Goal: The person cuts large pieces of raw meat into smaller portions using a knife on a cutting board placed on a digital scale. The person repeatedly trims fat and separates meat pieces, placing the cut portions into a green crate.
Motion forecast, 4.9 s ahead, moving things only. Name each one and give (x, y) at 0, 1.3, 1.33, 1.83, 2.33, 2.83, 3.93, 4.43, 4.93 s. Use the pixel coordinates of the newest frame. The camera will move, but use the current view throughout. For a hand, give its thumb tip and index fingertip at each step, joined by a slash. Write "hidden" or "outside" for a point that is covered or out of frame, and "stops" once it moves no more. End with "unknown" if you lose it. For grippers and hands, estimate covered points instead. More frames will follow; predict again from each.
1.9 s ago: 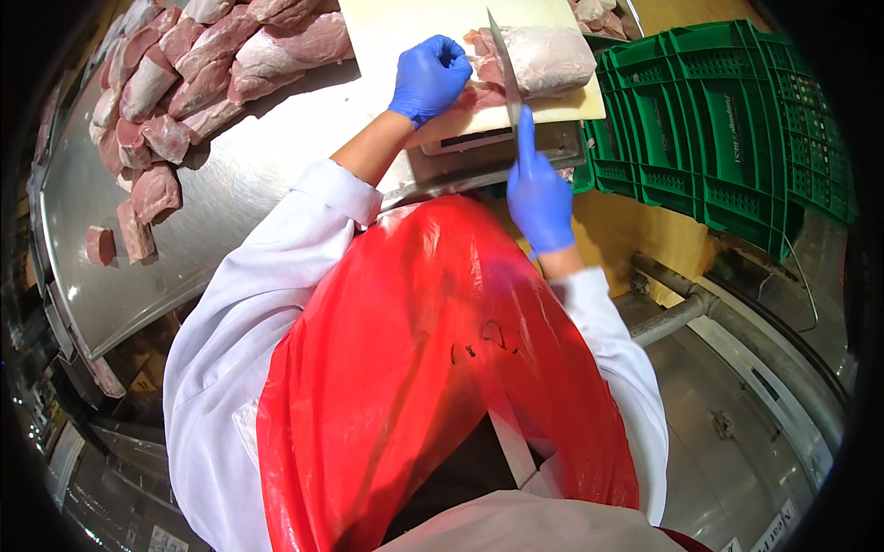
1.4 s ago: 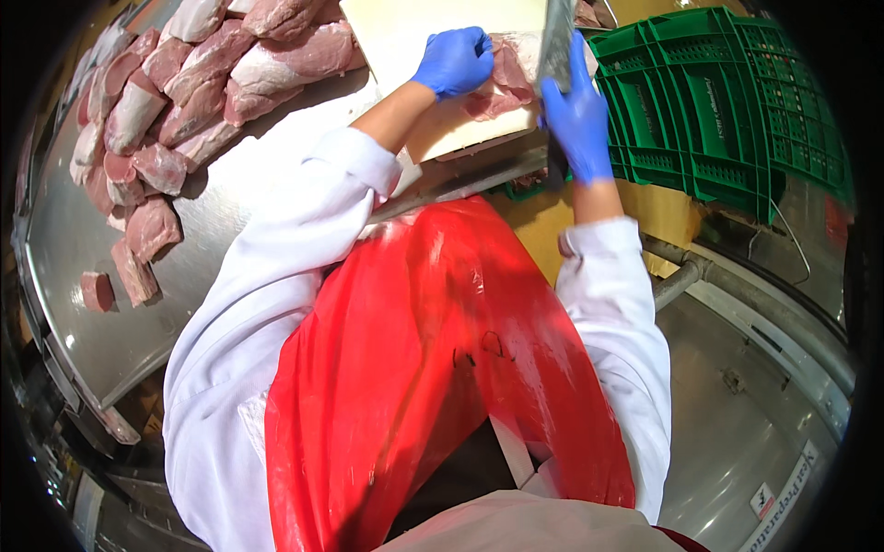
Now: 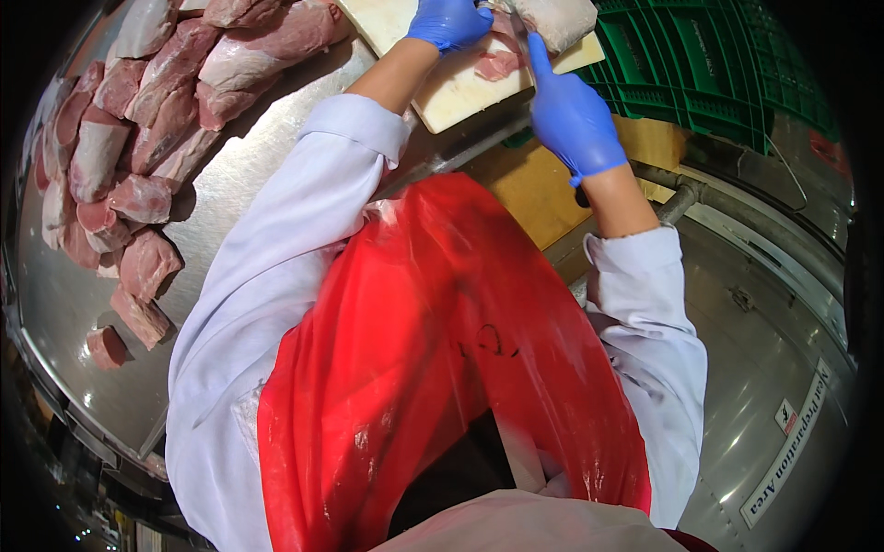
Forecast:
large knife with black handle: (529, 55) (574, 103) (577, 98) (520, 51) (690, 105) (609, 77) (631, 63) (567, 17) (583, 78)
large fat-covered pork loin piece: (558, 18) (558, 18) (558, 18) (558, 18) (558, 18) (565, 38) (552, 10) (565, 19) (565, 19)
thin pink meat slice: (499, 46) (447, 30) (455, 29) (480, 34) hidden hidden hidden hidden hidden
left hand: (484, 3)/(479, 8) (424, 34)/(414, 24) (425, 32)/(414, 18) (471, 46)/(463, 28) outside (632, 6)/outside (556, 37)/outside (490, 37)/(470, 36) (485, 47)/(468, 50)
right hand: (545, 91)/(540, 38) (609, 139)/(598, 102) (611, 141)/(603, 104) (545, 102)/(534, 53) (679, 134)/(702, 105) (609, 100)/(612, 86) (630, 87)/(632, 71) (569, 39)/outside (618, 102)/(602, 80)

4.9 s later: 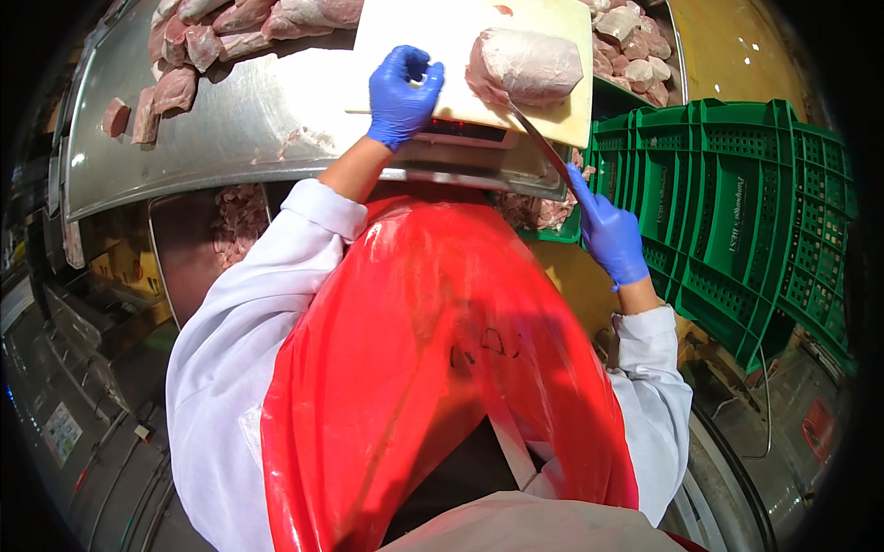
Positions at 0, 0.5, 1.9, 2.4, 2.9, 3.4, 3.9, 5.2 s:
large knife with black handle: (555, 161) (486, 70) (547, 164) (487, 137) (545, 33) (473, 128) (500, 64) (490, 28)
curved pink meat trimming: hidden hidden (489, 78) (473, 70) (486, 79) (458, 83) (480, 91) (460, 66)
left hand: (442, 66)/(426, 62) (471, 82)/(462, 84) (488, 56)/(476, 53) (446, 38)/(437, 35) (491, 46)/(492, 43) (458, 35)/(454, 35) (469, 98)/(475, 94) (469, 58)/(466, 54)
right hand: (590, 214)/(570, 167) (531, 131)/(508, 77) (521, 217)/(558, 180) (474, 213)/(492, 161) (547, 23)/(577, 8) (459, 202)/(489, 139) (507, 130)/(513, 70) (472, 87)/(499, 50)

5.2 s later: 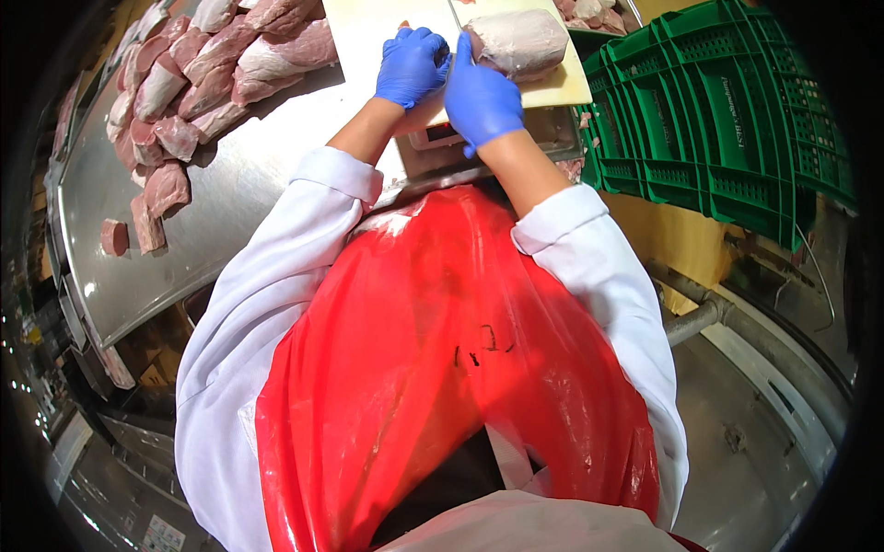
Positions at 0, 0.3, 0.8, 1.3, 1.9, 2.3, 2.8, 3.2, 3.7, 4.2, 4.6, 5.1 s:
large knife with black handle: (457, 22) (510, 143) (590, 59) (611, 54) (544, 88) (597, 88) (530, 96) (527, 92) (592, 139) (661, 154) (613, 133) (619, 129)
large fat-covered pork loin piece: (518, 43) (518, 43) (518, 43) (518, 43) (518, 43) (518, 43) (518, 43) (518, 43) (518, 43) (514, 67) (477, 40) (500, 49)
curved pink meat trimming: (442, 66) (398, 11) (388, 81) (603, 111) hidden hidden hidden hidden hidden hidden hidden hidden
narrow strip of fatty meat: hidden hidden hidden hidden hidden (510, 74) (469, 83) (435, 77) (438, 40) hidden hidden hidden
left hand: (447, 57)/(442, 53) (405, 9)/(404, 12) (392, 52)/(392, 57) (625, 126)/(620, 112) (544, 174)/(540, 157) (498, 72)/(474, 78) (450, 80)/(441, 84) (410, 78)/(403, 82) (450, 43)/(439, 37) (557, 62)/(573, 33) outside (501, 39)/(499, 3)
right hand: (467, 82)/(473, 39) (545, 208)/(534, 158) (595, 77)/(607, 28) (621, 78)/(620, 25) (601, 113)/(564, 90) (620, 125)/(613, 89) (596, 131)/(553, 99) (586, 134)/(551, 97) (621, 177)/(612, 139) (651, 188)/(676, 155) (612, 157)/(627, 115) (520, 36)/(511, 11)

